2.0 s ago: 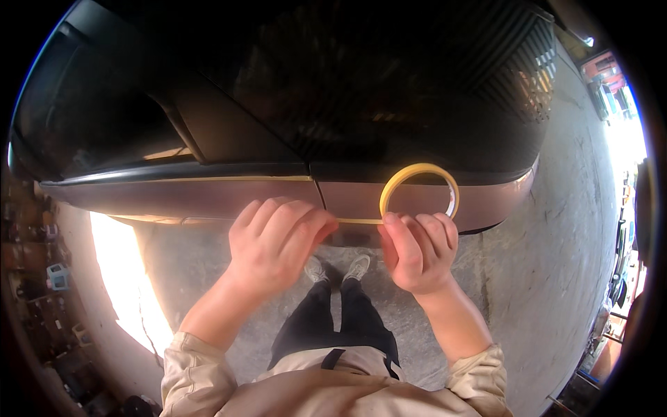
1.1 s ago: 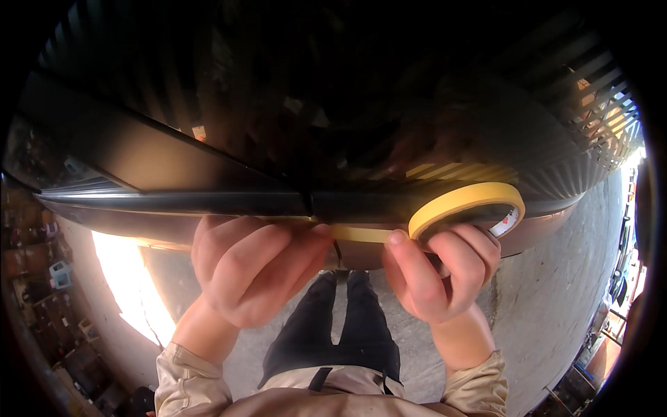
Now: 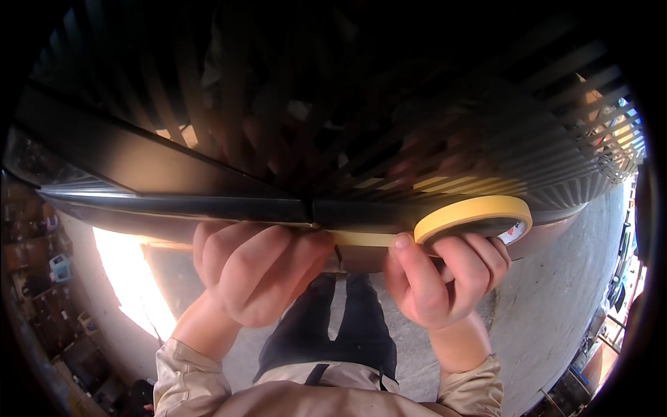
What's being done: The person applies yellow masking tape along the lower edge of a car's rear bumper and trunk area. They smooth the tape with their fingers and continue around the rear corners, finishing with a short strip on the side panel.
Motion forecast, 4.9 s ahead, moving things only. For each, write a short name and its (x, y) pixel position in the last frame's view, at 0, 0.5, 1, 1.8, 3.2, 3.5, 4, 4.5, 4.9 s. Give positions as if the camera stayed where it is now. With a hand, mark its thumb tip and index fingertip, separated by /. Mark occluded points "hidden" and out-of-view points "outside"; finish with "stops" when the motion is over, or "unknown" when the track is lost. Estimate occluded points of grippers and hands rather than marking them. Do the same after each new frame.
yellow masking tape roll: (473, 223) (478, 219) (482, 213) (462, 203) (461, 192) (516, 200) (517, 191) stops
left hand: (307, 242)/(315, 228) (297, 245)/(316, 233) (299, 228)/(308, 235) (278, 214)/(270, 221) (336, 191)/(327, 193) (344, 190)/(332, 199) (349, 185)/(340, 192) (384, 186)/(379, 188) (434, 188)/(432, 181)
right hand: (402, 242)/(397, 242) (408, 240)/(400, 238) (400, 230)/(402, 226) (378, 218)/(389, 228) (431, 226)/(427, 211) (469, 209)/(485, 204) (475, 198)/(475, 194) (470, 198)/(473, 192) (466, 195)/(473, 190)

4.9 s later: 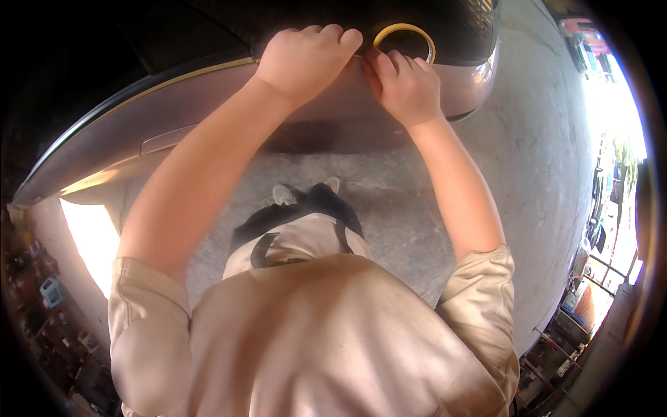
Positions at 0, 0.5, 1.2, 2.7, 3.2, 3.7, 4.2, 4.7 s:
yellow masking tape roll: (403, 48) (463, 63) (452, 61) stops
left hand: (343, 58)/(335, 46) (337, 54)/(317, 51) (333, 60)/(332, 53) (325, 55)/(320, 48) (322, 52)/(318, 48) (344, 49)/(351, 43) (397, 55)/(389, 37) (370, 57)/(372, 44)
right hand: (369, 61)/(371, 54) (433, 70)/(437, 53) (426, 70)/(430, 67) (426, 64)/(433, 66) (421, 62)/(428, 63) (421, 60)/(428, 61) (423, 62)/(428, 60) (422, 67)/(431, 66)

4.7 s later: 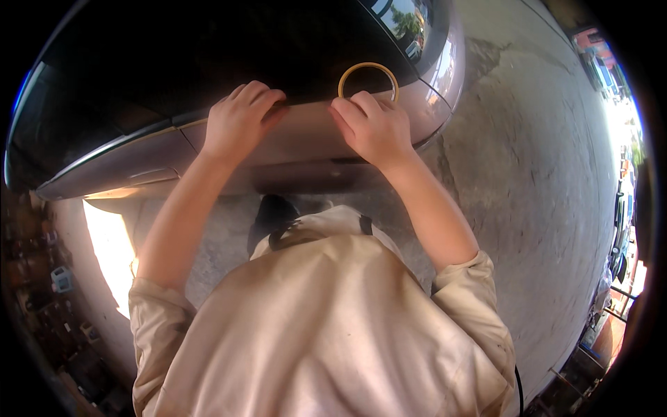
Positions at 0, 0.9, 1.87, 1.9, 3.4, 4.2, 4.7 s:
yellow masking tape roll: (368, 89) (369, 86) (413, 86) (414, 88) (415, 75) (418, 73) (422, 72)
left hand: (281, 109)/(278, 98) (303, 104)/(300, 91) (318, 106)/(316, 100) (320, 108)/(319, 103) (339, 106)/(337, 101) (370, 95)/(372, 90) (374, 94)/(373, 88)
right hand: (334, 108)/(340, 106) (336, 102)/(342, 102) (397, 105)/(391, 92) (397, 106)/(391, 93) (405, 102)/(396, 91) (404, 98)/(396, 87) (407, 93)/(405, 86)

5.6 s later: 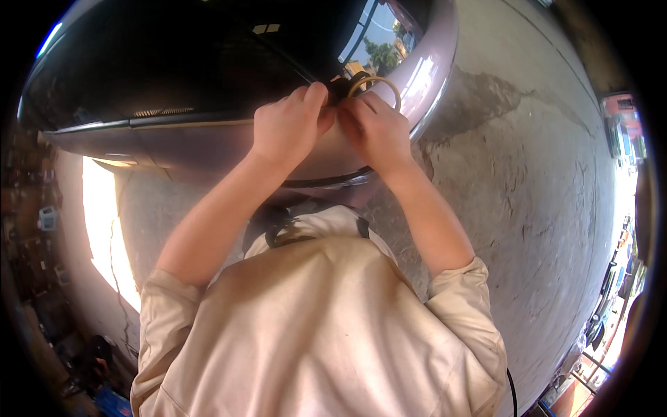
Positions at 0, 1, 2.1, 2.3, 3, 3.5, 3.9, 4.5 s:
yellow masking tape roll: (374, 99) (391, 120) (403, 171) (402, 179) (390, 175) (370, 200) (344, 220) (338, 210)
left hand: (330, 110)/(317, 100) (329, 111)/(318, 111) (245, 156)/(253, 142) (226, 158)/(235, 146) (173, 157)/(177, 146) (165, 158)/(167, 146) (165, 144)/(159, 139) (158, 143)/(155, 142)
right hand: (342, 112)/(344, 108) (365, 131)/(372, 126) (396, 178)/(403, 177) (396, 185)/(402, 184) (381, 184)/(389, 180) (373, 205)/(380, 197) (347, 226)/(351, 219) (341, 212)/(344, 208)

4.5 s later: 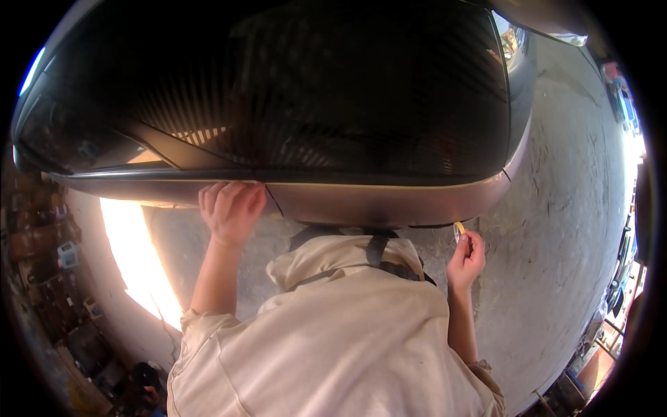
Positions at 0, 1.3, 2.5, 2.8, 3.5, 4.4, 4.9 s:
yellow masking tape roll: (460, 234) (476, 264) (537, 167) (548, 121) (549, 133) (525, 151) (514, 122)
left hand: (256, 183)/(258, 186) (407, 172)/(406, 175) (470, 177)/(471, 176) (485, 176)/(485, 166) (550, 164)/(550, 151) (518, 182)/(523, 181) (489, 170)/(494, 167)
right hand: (463, 236)/(465, 231) (474, 260)/(489, 245) (544, 161)/(539, 150) (552, 122)/(548, 105) (552, 150)/(559, 144) (526, 181)/(526, 178) (511, 147)/(510, 142)

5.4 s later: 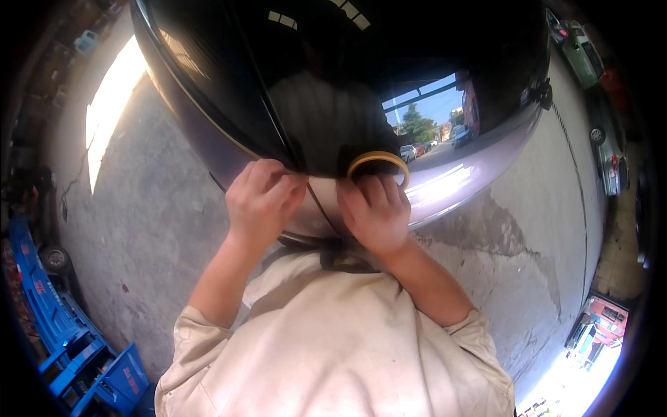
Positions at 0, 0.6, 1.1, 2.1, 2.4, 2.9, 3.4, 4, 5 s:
yellow masking tape roll: (377, 174) (379, 169) (379, 169) (384, 170) (436, 164) (439, 181) (437, 207) (440, 189) (436, 183)
left hand: (295, 181)/(294, 179) (296, 173)/(295, 172) (297, 173)/(282, 169) (305, 170)/(289, 165) (303, 171)/(286, 166) (299, 174)/(284, 168) (301, 172)/(284, 169) (300, 173)/(282, 170) (329, 172)/(327, 178)
right hand: (350, 191)/(344, 178) (343, 182)/(346, 178) (335, 178)/(345, 178) (364, 196)/(361, 182) (418, 186)/(417, 168) (413, 196)/(416, 193) (415, 222)/(418, 223) (414, 197)/(418, 192) (411, 175)/(421, 173)

